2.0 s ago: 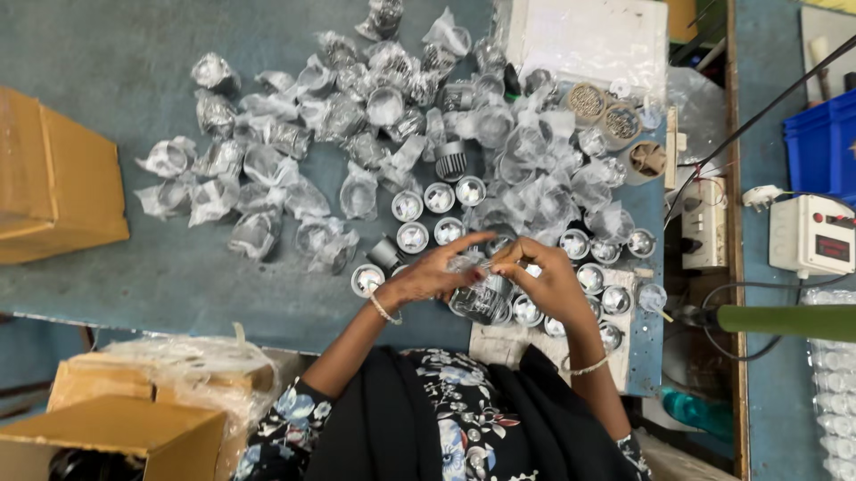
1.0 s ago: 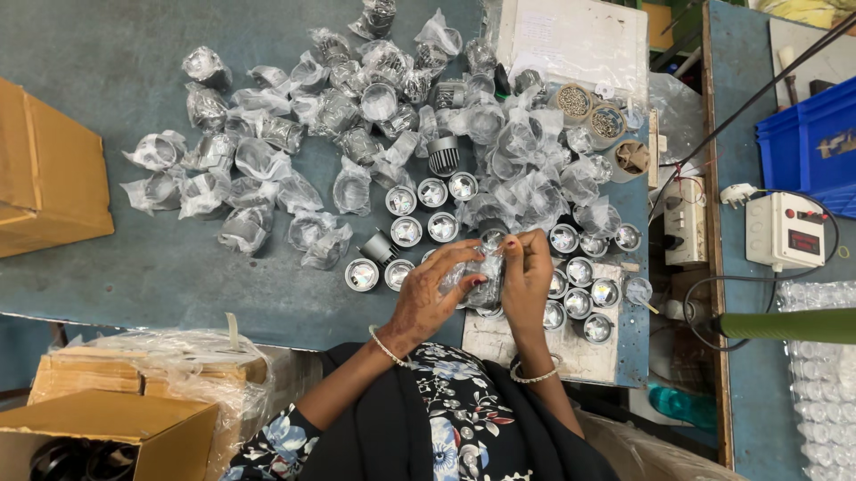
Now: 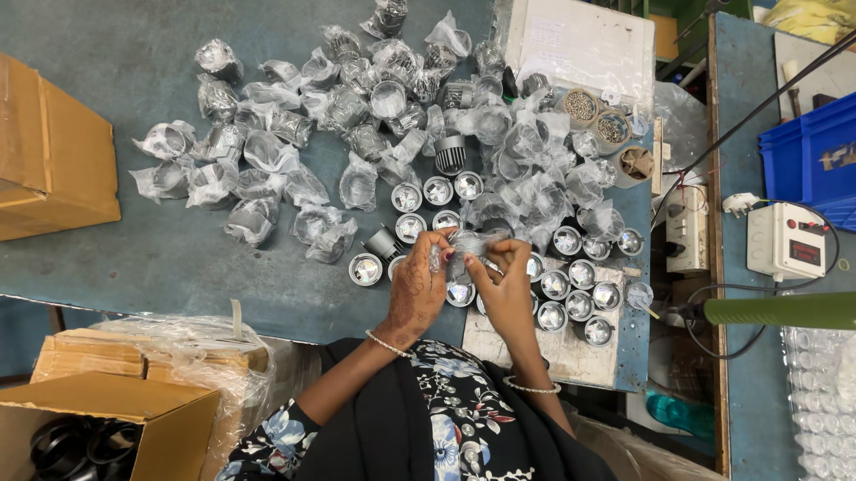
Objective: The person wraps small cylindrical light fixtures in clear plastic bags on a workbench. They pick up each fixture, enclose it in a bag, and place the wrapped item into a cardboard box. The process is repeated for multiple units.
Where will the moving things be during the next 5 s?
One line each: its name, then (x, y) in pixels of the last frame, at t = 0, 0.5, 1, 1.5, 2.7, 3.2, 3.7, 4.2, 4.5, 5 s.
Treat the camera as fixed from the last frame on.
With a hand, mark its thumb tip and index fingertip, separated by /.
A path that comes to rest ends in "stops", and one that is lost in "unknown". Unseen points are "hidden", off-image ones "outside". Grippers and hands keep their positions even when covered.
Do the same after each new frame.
grey cylindrical light fixture: (468, 258) (462, 249) (453, 247) (446, 254) (377, 197) (368, 218) stops
grey cylindrical light fixture: (290, 128) (290, 128) (290, 128) (290, 128) (290, 128) (290, 128) (283, 119) (339, 170) (406, 248) (458, 348)
clear plastic bag: (465, 249) (433, 266) (423, 268) (409, 270) (293, 260) (309, 261) (312, 264) (322, 259) (374, 277) (421, 371)
clear plastic bag: (288, 127) (288, 127) (288, 127) (288, 127) (288, 127) (288, 127) (279, 117) (335, 171) (403, 246) (459, 337)
left hand: (453, 249)/(444, 246) (420, 242)/(428, 244) (429, 267)/(432, 228) (420, 260)/(414, 248) (289, 234)/(266, 250) (309, 248)/(290, 243) (303, 243)/(292, 235) (304, 220)/(307, 216) (397, 254)/(383, 228) (456, 330)/(452, 323)
right hand: (471, 259)/(495, 247) (506, 258)/(500, 272) (470, 263)/(474, 268) (475, 260)/(483, 266) (367, 213)/(386, 189) (360, 231)/(354, 201) (270, 140)/(272, 89) (339, 171)/(344, 155) (399, 274)/(422, 233) (468, 344)/(477, 335)

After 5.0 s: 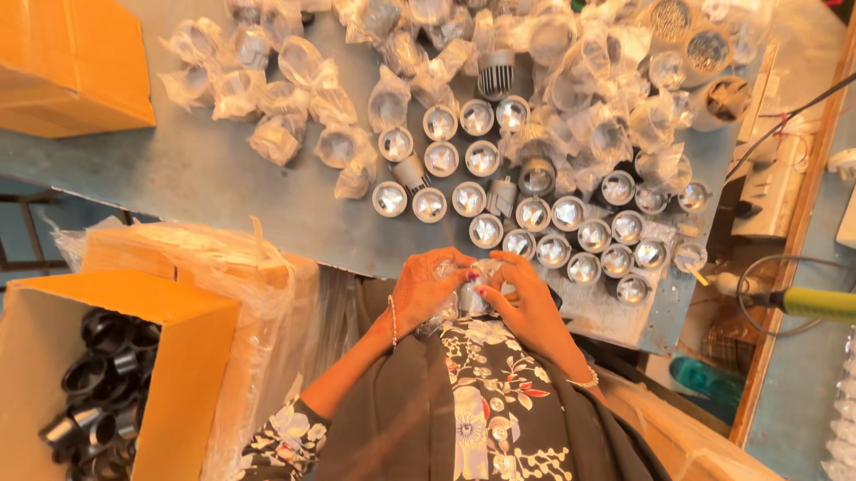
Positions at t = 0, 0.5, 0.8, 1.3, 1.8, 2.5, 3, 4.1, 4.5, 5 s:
grey cylindrical light fixture: (471, 293) (479, 308) (475, 309) (495, 308) (504, 307) (506, 304) (504, 296) (503, 286) (574, 227) (603, 211)
clear plastic bag: (431, 310) (436, 327) (440, 336) (448, 327) (456, 324) (451, 316) (436, 308) (437, 302) (465, 317) (469, 310)
clear plastic bag: (473, 282) (479, 296) (476, 298) (495, 297) (499, 295) (501, 296) (520, 292) (448, 289) (490, 292) (481, 298)
left hand: (471, 275)/(469, 268) (476, 302)/(468, 283) (466, 299)/(468, 288) (482, 298)/(477, 295) (499, 301)/(489, 290) (497, 298)/(487, 287) (479, 288)/(474, 279) (445, 266)/(441, 271) (481, 293)/(469, 274) (498, 306)/(492, 298)
right hand: (481, 291)/(491, 283) (492, 299)/(494, 290) (492, 312)/(490, 295) (510, 301)/(510, 301) (520, 308)/(519, 299) (518, 302)/(513, 293) (545, 294)/(531, 296) (505, 310)/(506, 268) (576, 233)/(579, 218) (612, 195)/(613, 216)

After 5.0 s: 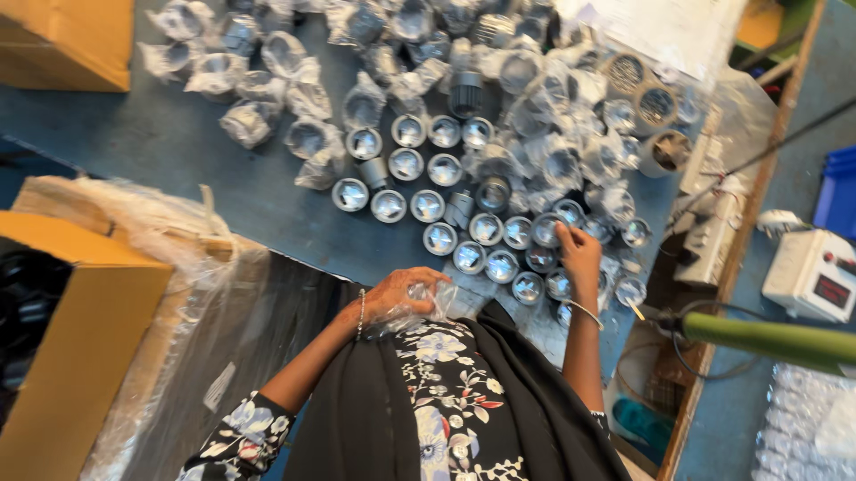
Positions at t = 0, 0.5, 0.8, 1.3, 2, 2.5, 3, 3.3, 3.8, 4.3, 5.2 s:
grey cylindrical light fixture: (282, 53) (282, 53) (282, 53) (271, 52) (370, 173) (432, 238) (440, 253) (438, 285) (434, 310) (434, 305) (428, 300)
clear plastic bag: (405, 310) (311, 248) (281, 251) (265, 260) (313, 262) (365, 287) (377, 304) (361, 309) (363, 319) (362, 314) (362, 329)
clear plastic bag: (421, 302) (313, 246) (283, 250) (267, 259) (316, 261) (368, 287) (379, 304) (364, 309) (366, 319) (364, 314) (365, 329)
clear plastic bag: (286, 57) (286, 57) (286, 57) (279, 55) (373, 173) (433, 241) (438, 264) (436, 296) (433, 315) (435, 301) (428, 297)
left hand: (434, 308)/(429, 301) (325, 223)/(330, 209) (287, 233)/(292, 205) (256, 215)/(288, 210) (309, 215)/(340, 225) (409, 244)/(422, 240) (421, 289)/(432, 252) (404, 291)/(428, 262) (428, 297)/(430, 291) (423, 290)/(441, 274) (419, 280)/(420, 271)
right hand: (557, 219)/(558, 241) (436, 154)/(450, 136) (264, 75)/(238, 33) (214, 34)/(190, 11) (353, 200)/(335, 141) (446, 245)/(456, 221) (452, 286)/(452, 262) (456, 320)/(451, 307) (445, 302)/(449, 283) (463, 268)/(462, 269) (440, 286)/(451, 289)

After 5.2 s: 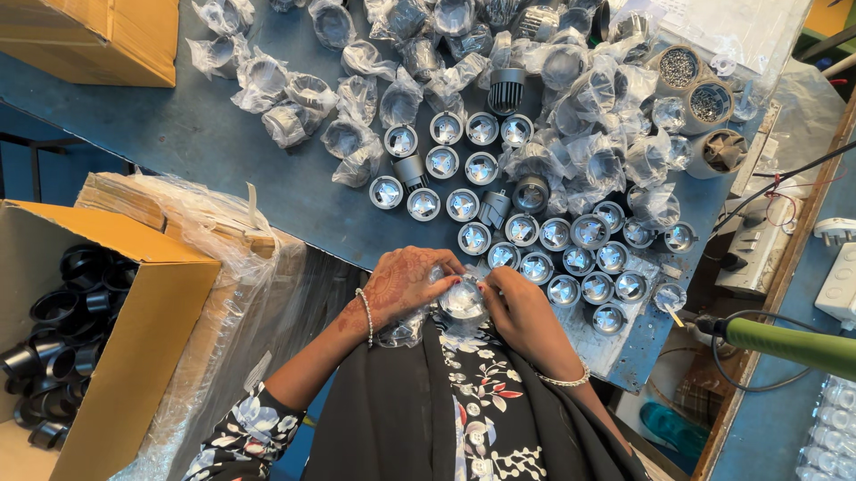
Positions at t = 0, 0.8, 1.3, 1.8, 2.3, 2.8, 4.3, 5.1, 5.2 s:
grey cylindrical light fixture: (463, 298) (460, 297) (464, 293) (470, 305) (473, 313) (479, 305) (452, 309) (458, 279) (456, 284)
clear plastic bag: (400, 327) (399, 308) (399, 310) (398, 313) (390, 316) (391, 312) (379, 319) (383, 306) (379, 306)
clear plastic bag: (403, 327) (402, 308) (401, 310) (401, 313) (394, 316) (395, 313) (383, 320) (387, 305) (384, 305)
clear plastic bag: (463, 295) (460, 295) (465, 290) (468, 300) (469, 309) (475, 306) (494, 304) (439, 271) (427, 268)
left hand: (458, 281)/(458, 272) (462, 280)/(465, 271) (460, 272)/(456, 265) (455, 282)/(453, 279) (455, 296)/(453, 297) (458, 286)/(445, 287) (428, 297)/(423, 292) (429, 263)/(418, 267) (424, 259)/(413, 264)
right hand: (479, 288)/(490, 291) (481, 286)/(482, 278) (480, 278)/(483, 274) (474, 287)/(482, 282) (477, 295)/(480, 296) (485, 295)/(499, 298) (551, 274)/(536, 283) (463, 276)/(476, 267) (464, 277)/(470, 260)

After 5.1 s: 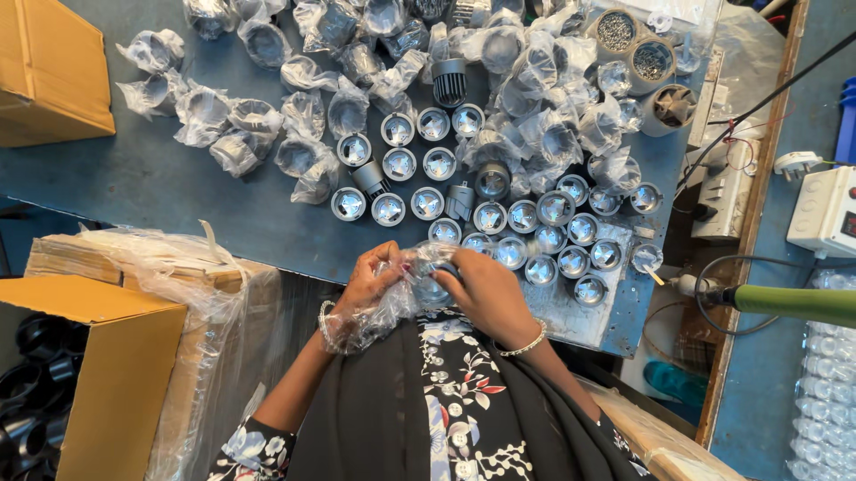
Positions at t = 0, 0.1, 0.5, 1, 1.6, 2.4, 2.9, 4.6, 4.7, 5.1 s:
grey cylindrical light fixture: (433, 278) (430, 284) (495, 218) (494, 204) (474, 204) (474, 204) (474, 204) (474, 204) (474, 204) hidden
clear plastic bag: (364, 318) (360, 319) (335, 299) (329, 294) (363, 240) (426, 195) (412, 200) hidden hidden hidden
clear plastic bag: (368, 317) (365, 316) (340, 294) (334, 289) (363, 240) (426, 195) (412, 200) hidden hidden hidden
clear plastic bag: (412, 274) (402, 272) (366, 255) (361, 247) (362, 237) (426, 195) (412, 200) hidden hidden hidden
light fixture in plastic bag: (209, 16) (209, 16) (209, 16) (209, 16) (209, 16) (209, 16) (209, 16) outside outside (204, 1)
left hand: (403, 267)/(393, 273) (398, 264)/(387, 271) (339, 252)/(334, 254) (326, 236)/(322, 233) (367, 190)/(390, 194) (440, 233)/(449, 147) (438, 189)/(431, 181) outside outside outside
right hand: (435, 275)/(448, 264) (436, 275)/(440, 258) (507, 215)/(496, 218) (503, 196)/(502, 224) (363, 275)/(356, 216) (432, 186)/(423, 179) (433, 190)/(414, 187) (383, 150)/(404, 126) (409, 157)/(432, 136) (438, 173)/(444, 166)

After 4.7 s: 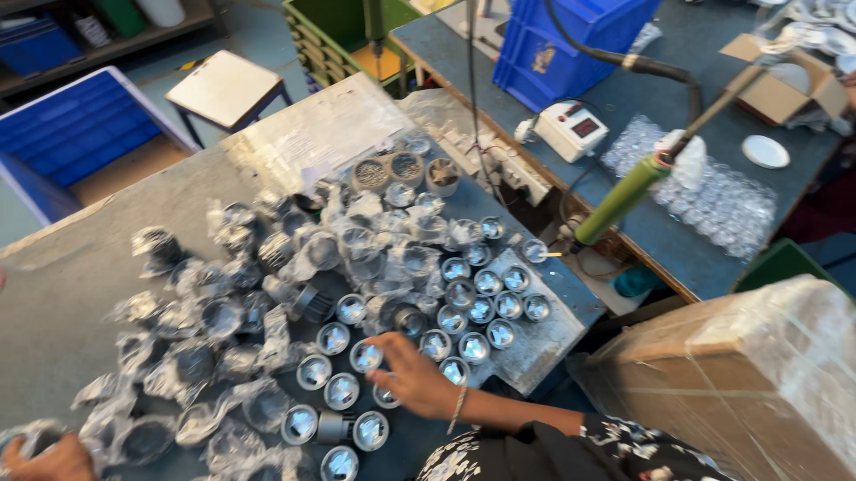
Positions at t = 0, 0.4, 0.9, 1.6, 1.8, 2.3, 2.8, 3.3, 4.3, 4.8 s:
clear plastic bag: hidden hidden hidden hidden hidden (253, 471) outside outside outside outside
clear plastic bag: hidden hidden hidden hidden hidden (253, 471) outside outside outside outside
clear plastic bag: hidden hidden hidden hidden hidden (253, 471) outside outside outside outside
light fixture in plastic bag: (36, 444) (57, 462) (52, 450) (78, 475) outside (213, 428) outside outside outside outside
left hand: (72, 407)/(3, 413) (111, 411)/(95, 413) (72, 413)/(24, 428) (97, 457)/(36, 474) (60, 478)/outside outside/(205, 447) outside outside outside outside
right hand: (371, 375)/(367, 342) (392, 355)/(389, 345) (408, 342)/(406, 336) (424, 350)/(421, 347) (422, 344)/(419, 341) (367, 374)/(366, 374) (220, 356)/(224, 336) (196, 341)/(196, 333) (166, 382)/(161, 373) (197, 373)/(208, 357)

